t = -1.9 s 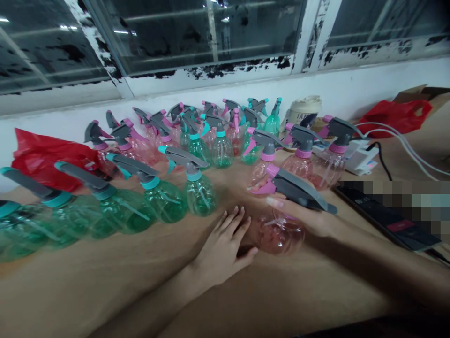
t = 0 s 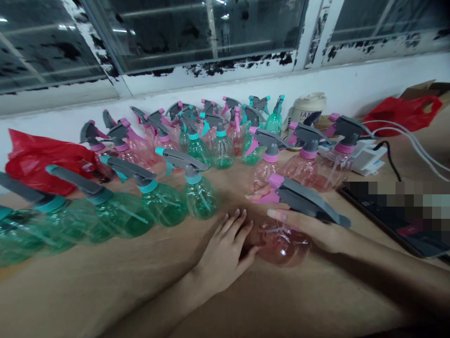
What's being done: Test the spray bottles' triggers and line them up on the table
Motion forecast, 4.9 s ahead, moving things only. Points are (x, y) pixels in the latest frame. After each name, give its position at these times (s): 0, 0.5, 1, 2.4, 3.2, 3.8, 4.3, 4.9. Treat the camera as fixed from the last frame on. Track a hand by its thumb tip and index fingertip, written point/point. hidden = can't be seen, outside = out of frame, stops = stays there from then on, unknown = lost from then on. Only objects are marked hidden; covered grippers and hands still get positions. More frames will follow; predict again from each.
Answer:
pink spray bottle with grey head: (287, 228) (283, 226) (276, 220) (276, 217) (275, 216) (276, 219) (277, 221) (256, 204)
left hand: (255, 249)/(253, 225) (255, 248)/(254, 225) (241, 238)/(245, 218) (244, 240)/(247, 222) (245, 240)/(247, 221) (244, 239)/(246, 220) (244, 239)/(245, 221) (228, 257)/(234, 237)
right hand: (269, 216)/(256, 200) (267, 212)/(270, 217) (261, 213)/(245, 202) (258, 204)/(249, 194) (258, 202)/(254, 200) unknown

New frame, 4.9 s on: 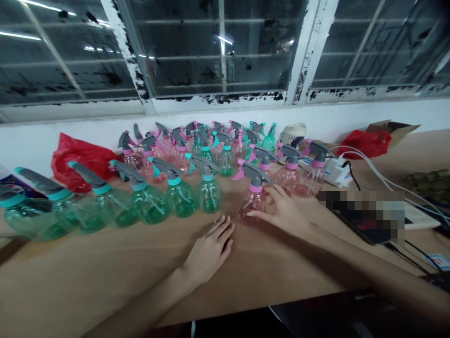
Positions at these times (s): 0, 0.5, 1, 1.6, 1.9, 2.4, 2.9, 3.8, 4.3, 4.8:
pink spray bottle with grey head: (254, 197) (239, 185) (238, 181) stops
pink spray bottle with grey head: (264, 168) (264, 168) (264, 168) (262, 175) (266, 180) (280, 213) (281, 225) (289, 211) (288, 211) (283, 207)
left hand: (231, 239)/(235, 226) (229, 242)/(234, 228) (230, 241)/(234, 228) (251, 231)/(256, 215) (251, 227)/(255, 211) (274, 248)/(259, 209) (282, 260)/(267, 214) (276, 265)/(267, 218) (274, 263)/(265, 220) (274, 257)/(265, 222)
right hand: (251, 213)/(257, 191) (233, 196)/(244, 176) (252, 189)/(259, 176) (259, 180)/(268, 169) (262, 186)/(272, 174) (277, 228)/(292, 209) (280, 223)/(279, 201) (277, 199)/(282, 203) (277, 199)/(280, 205) unknown

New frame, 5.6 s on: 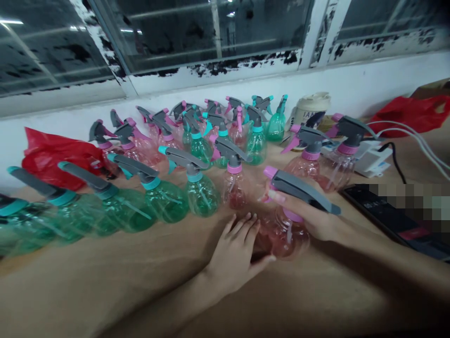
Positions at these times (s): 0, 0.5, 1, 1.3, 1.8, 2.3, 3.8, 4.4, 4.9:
right hand: (273, 197)/(278, 206) (274, 199)/(267, 197) (276, 203)/(272, 204) (274, 201)/(265, 201) (273, 196)/(274, 207) (275, 200)/(271, 199) (275, 200)/(269, 197) (270, 196)/(269, 199) (269, 200)/(266, 202)

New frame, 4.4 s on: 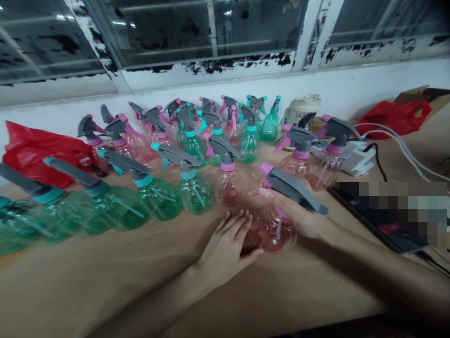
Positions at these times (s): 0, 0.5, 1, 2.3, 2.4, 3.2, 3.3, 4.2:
pink spray bottle with grey head: (278, 217) (277, 217) (279, 219) (261, 173) (260, 172) (259, 168) stops
pink spray bottle with grey head: (296, 162) (296, 162) (296, 162) (296, 162) (296, 162) (296, 162) (298, 161) (332, 213)
left hand: (262, 250)/(253, 221) (262, 250)/(254, 221) (262, 248)/(253, 221) (249, 238)/(254, 223) (248, 237)/(254, 222) (254, 240)/(255, 222) (255, 241)/(255, 221) (301, 247)/(285, 200)
right hand: (260, 193)/(260, 196) (259, 197)/(257, 199) (272, 213)/(268, 168) (260, 175)/(269, 165) (258, 173)/(268, 165) (306, 162)/(311, 155) (297, 163)/(306, 148) (311, 224)/(319, 196)

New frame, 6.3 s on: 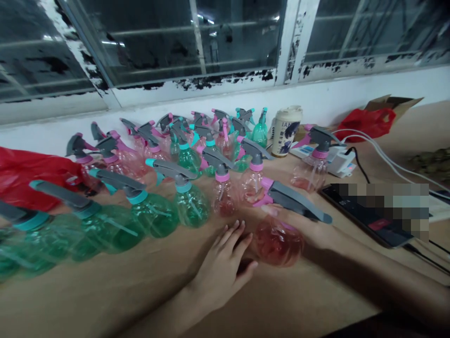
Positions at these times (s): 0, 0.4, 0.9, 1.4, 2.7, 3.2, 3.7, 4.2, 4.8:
pink spray bottle with grey head: (283, 230) (278, 226) (274, 223) (272, 218) (260, 212) stops
left hand: (254, 265)/(252, 237) (253, 264)/(253, 239) (254, 265)/(253, 241) (254, 266)/(251, 241) (245, 254)/(242, 226) (245, 256)/(244, 236) stops
right hand: (265, 208)/(257, 210) (260, 205)/(262, 206) (260, 205)/(255, 202) (258, 207)/(256, 203) (246, 203)/(243, 202) (245, 205)/(241, 203) (248, 204)/(245, 208) (247, 205)/(243, 206) (245, 208)/(237, 206)

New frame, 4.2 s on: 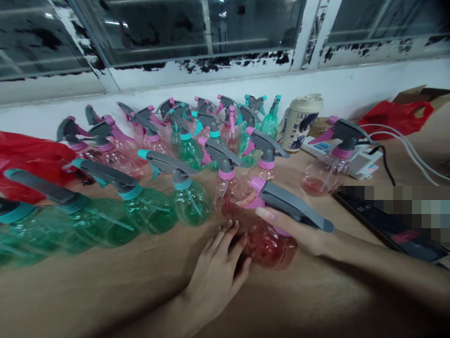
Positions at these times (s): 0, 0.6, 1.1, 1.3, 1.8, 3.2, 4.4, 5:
pink spray bottle with grey head: (276, 231) (275, 231) (276, 232) (275, 232) (275, 232) (278, 235) (307, 175) (296, 165)
left hand: (245, 257)/(248, 240) (245, 259)/(247, 240) (245, 259)/(247, 240) (245, 258)/(247, 240) (245, 259)/(247, 239) (243, 257)/(246, 236) (246, 253)/(248, 232) (242, 252)/(248, 230)
right hand: (255, 211)/(250, 212) (253, 215)/(243, 210) (255, 211)/(258, 217) (253, 214)/(247, 218) (253, 215)/(244, 208) (260, 245)/(253, 206) (304, 181)/(313, 166) (290, 176)/(303, 154)

